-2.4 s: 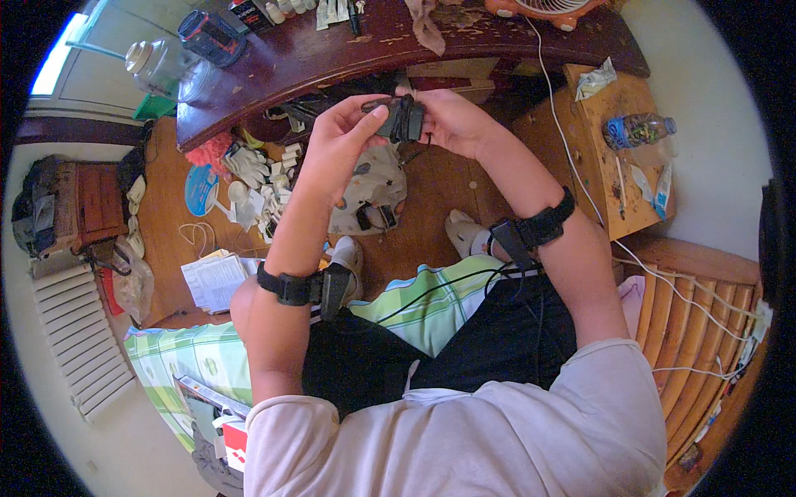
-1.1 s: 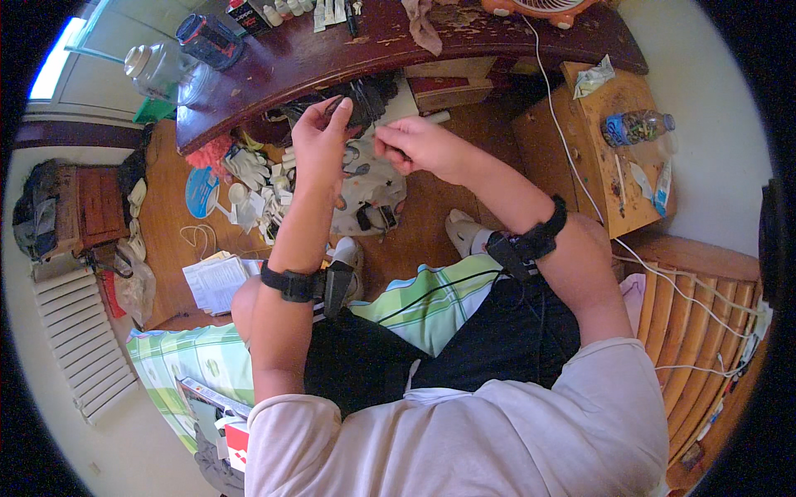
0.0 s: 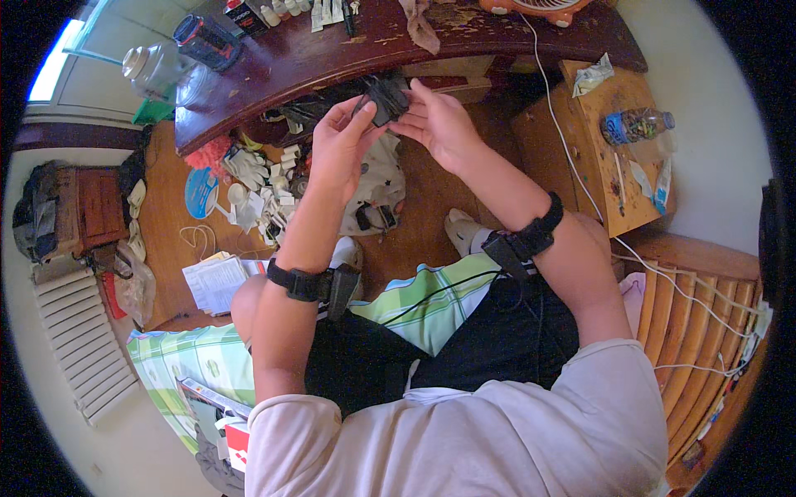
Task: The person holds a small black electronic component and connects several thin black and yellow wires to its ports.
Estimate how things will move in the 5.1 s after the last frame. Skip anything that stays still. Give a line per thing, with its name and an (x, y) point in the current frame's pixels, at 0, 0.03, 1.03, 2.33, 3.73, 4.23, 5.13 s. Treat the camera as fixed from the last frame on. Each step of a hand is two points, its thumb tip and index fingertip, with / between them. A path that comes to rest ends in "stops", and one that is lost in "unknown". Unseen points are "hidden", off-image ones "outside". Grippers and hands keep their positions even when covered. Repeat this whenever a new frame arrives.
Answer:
black power adapter with cord: (387, 99) (388, 101) (367, 181) (357, 217) hidden hidden hidden
white plastic bag with cartoon print: (374, 189) (374, 189) (374, 189) (339, 172) (364, 171) stops
left hand: (370, 100)/(371, 95) (370, 100)/(370, 95) (332, 189)/(319, 190) (335, 198)/(329, 200) (324, 195)/(326, 197) (271, 203)/(278, 201) (283, 226)/(289, 229)
right hand: (411, 82)/(397, 90) (410, 80)/(396, 90) (365, 174)/(373, 176) (345, 200)/(347, 204) (346, 177)/(347, 184) (283, 179)/(286, 185) (286, 207)/(288, 210)

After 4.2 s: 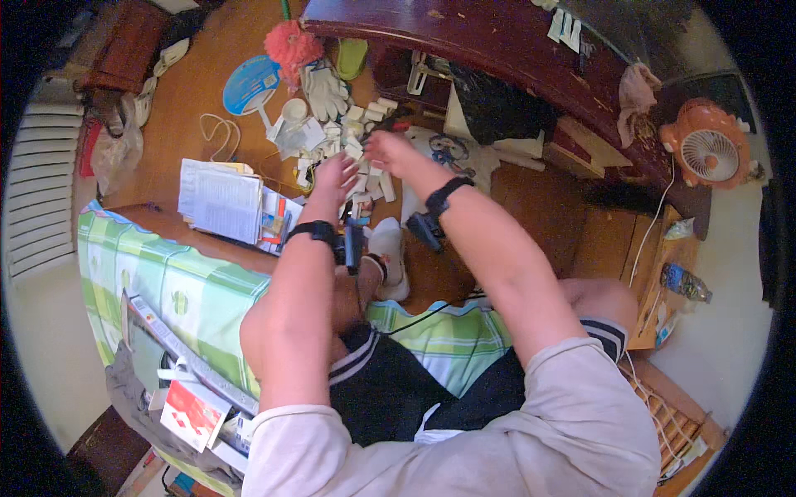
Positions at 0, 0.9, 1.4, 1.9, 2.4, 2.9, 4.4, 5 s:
yellow cable: (274, 170) (274, 170) (269, 149) (263, 114) (325, 60) (503, 90) (620, 186) (565, 150)
left hand: (340, 148)/(344, 149) (319, 174)/(323, 180) (292, 143)/(298, 150) (261, 105)/(282, 112) (252, 73)/(274, 88) (413, 77)/(434, 86) (618, 159)/(624, 169) (573, 109)/(583, 99)
right hand: (369, 131)/(367, 138) (339, 158)/(339, 162) (308, 147)/(303, 116) (275, 146)/(265, 122) (359, 92)/(363, 110) (498, 85)/(492, 92) (599, 160)/(585, 167) (523, 195)/(516, 197)

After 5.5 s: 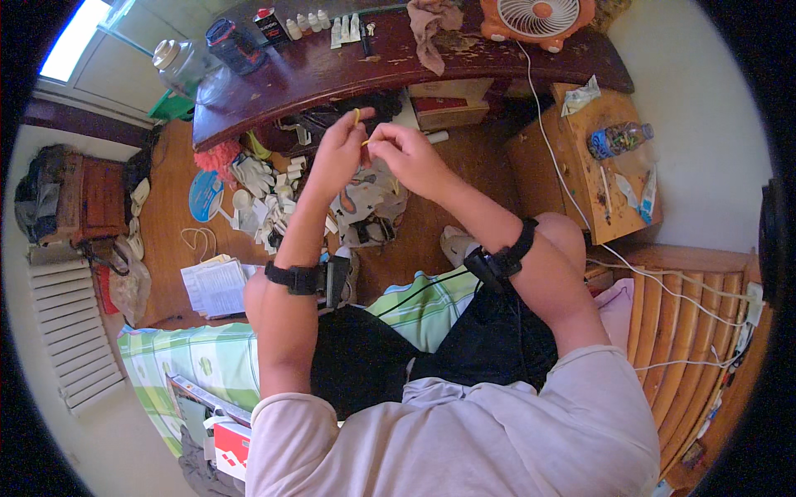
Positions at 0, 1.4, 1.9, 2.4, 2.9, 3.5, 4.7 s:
yellow cable: (361, 129) (390, 128) (373, 125) (339, 117) (386, 128) (355, 123) (379, 131)
left hand: (363, 118)/(375, 113) (368, 108)/(382, 134) (365, 107)/(369, 135) (321, 99)/(354, 101) (370, 109)/(390, 135) (337, 100)/(361, 123) (354, 102)/(368, 146)
right hand: (373, 142)/(374, 152) (383, 118)/(389, 128) (386, 111)/(390, 120) (371, 154)/(376, 159) (384, 126)/(395, 124) (383, 129)/(386, 138) (393, 113)/(399, 120)

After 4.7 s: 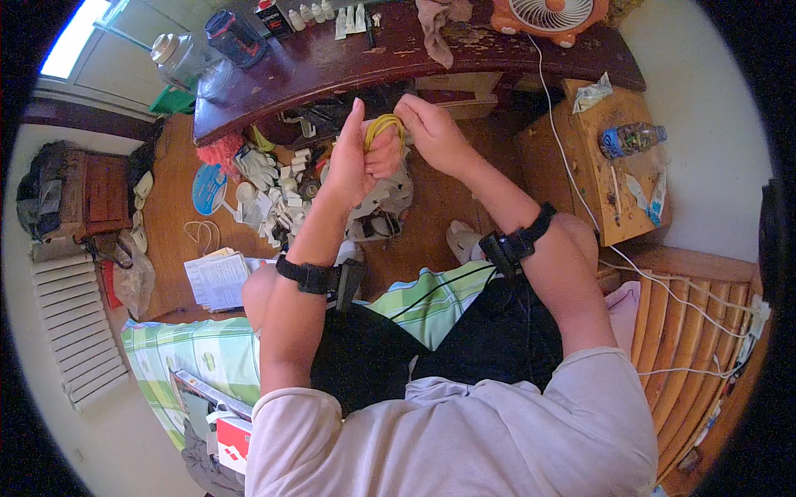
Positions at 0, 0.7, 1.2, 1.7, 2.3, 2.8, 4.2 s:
yellow cable: (383, 127) (356, 124) (369, 141) (364, 169) (391, 194) (384, 225) hidden
white plastic bag with cartoon print: (382, 201) (382, 201) (382, 201) (382, 201) (382, 201) (364, 178) (380, 159)
left hand: (356, 96)/(371, 142) (332, 98)/(336, 134) (344, 110)/(356, 128) (353, 160)/(356, 163) (363, 219)/(356, 210) (356, 211)/(354, 200) (363, 183)/(365, 170)
right hand: (397, 107)/(404, 114) (381, 133)/(371, 134) (381, 137)/(373, 140) (376, 161)/(373, 164) (398, 187)/(398, 188) (388, 213)/(389, 215) (378, 172)/(376, 169)

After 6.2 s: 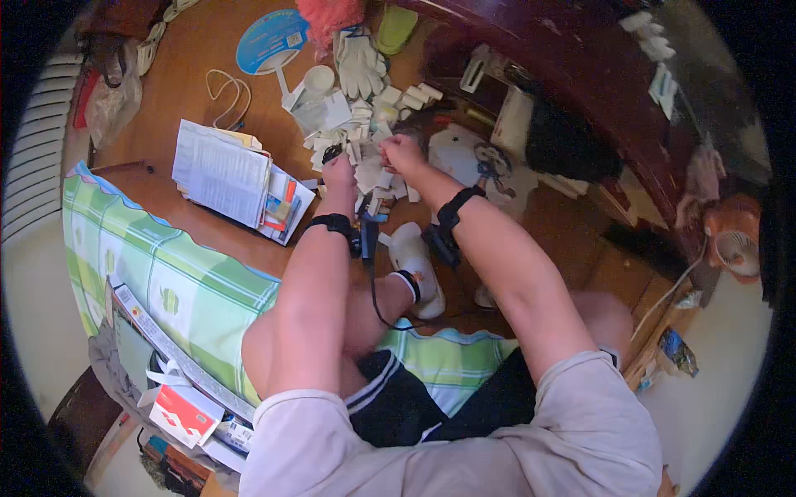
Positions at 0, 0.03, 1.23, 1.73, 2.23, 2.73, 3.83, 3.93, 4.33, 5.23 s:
black and blue charger with cord: (332, 154) (332, 154) (328, 165) (334, 164) (379, 173) (450, 179) (626, 226) (634, 238) (634, 250) (647, 253)
left hand: (344, 153)/(347, 156) (343, 154)/(345, 157) (326, 174)/(317, 177) (320, 119)/(316, 127) (347, 118)/(362, 114) (478, 192)/(475, 164) (655, 289)/(670, 225) (659, 305)/(674, 243) (653, 301)/(669, 265) (694, 309)/(686, 275)
right hand: (380, 140)/(379, 143) (376, 141)/(375, 145) (351, 164)/(352, 161) (331, 155)/(332, 159) (355, 99)/(360, 138) (530, 94)/(494, 136) (661, 270)/(645, 270) (669, 269)/(654, 270) (696, 297)/(686, 295) (658, 295)/(651, 267)

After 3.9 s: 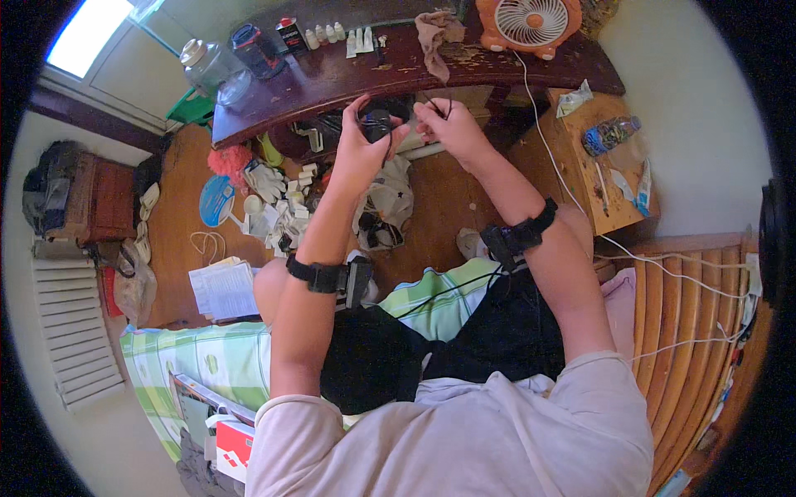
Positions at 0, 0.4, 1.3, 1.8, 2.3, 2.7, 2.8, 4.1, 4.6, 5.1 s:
black and blue charger with cord: (376, 124) (371, 129) (379, 116) (377, 120) (385, 107) (391, 122) (392, 124) (394, 129) (387, 116) (401, 124)
left hand: (403, 127)/(373, 98) (393, 131)/(385, 107) (384, 99)/(393, 95) (393, 116)/(384, 117) (374, 109)/(377, 99) (388, 124)/(387, 110) (387, 127)/(386, 114) (388, 137)/(380, 121) (374, 116)/(373, 119) (380, 120)/(390, 118)
right hand: (412, 105)/(417, 118) (464, 85)/(457, 95) (408, 123)/(390, 121) (392, 152)/(389, 153) (408, 121)/(401, 125) (436, 93)/(429, 98) (440, 90)/(433, 97) (422, 100)/(412, 109) (404, 133)/(401, 146) (414, 117)/(414, 133)

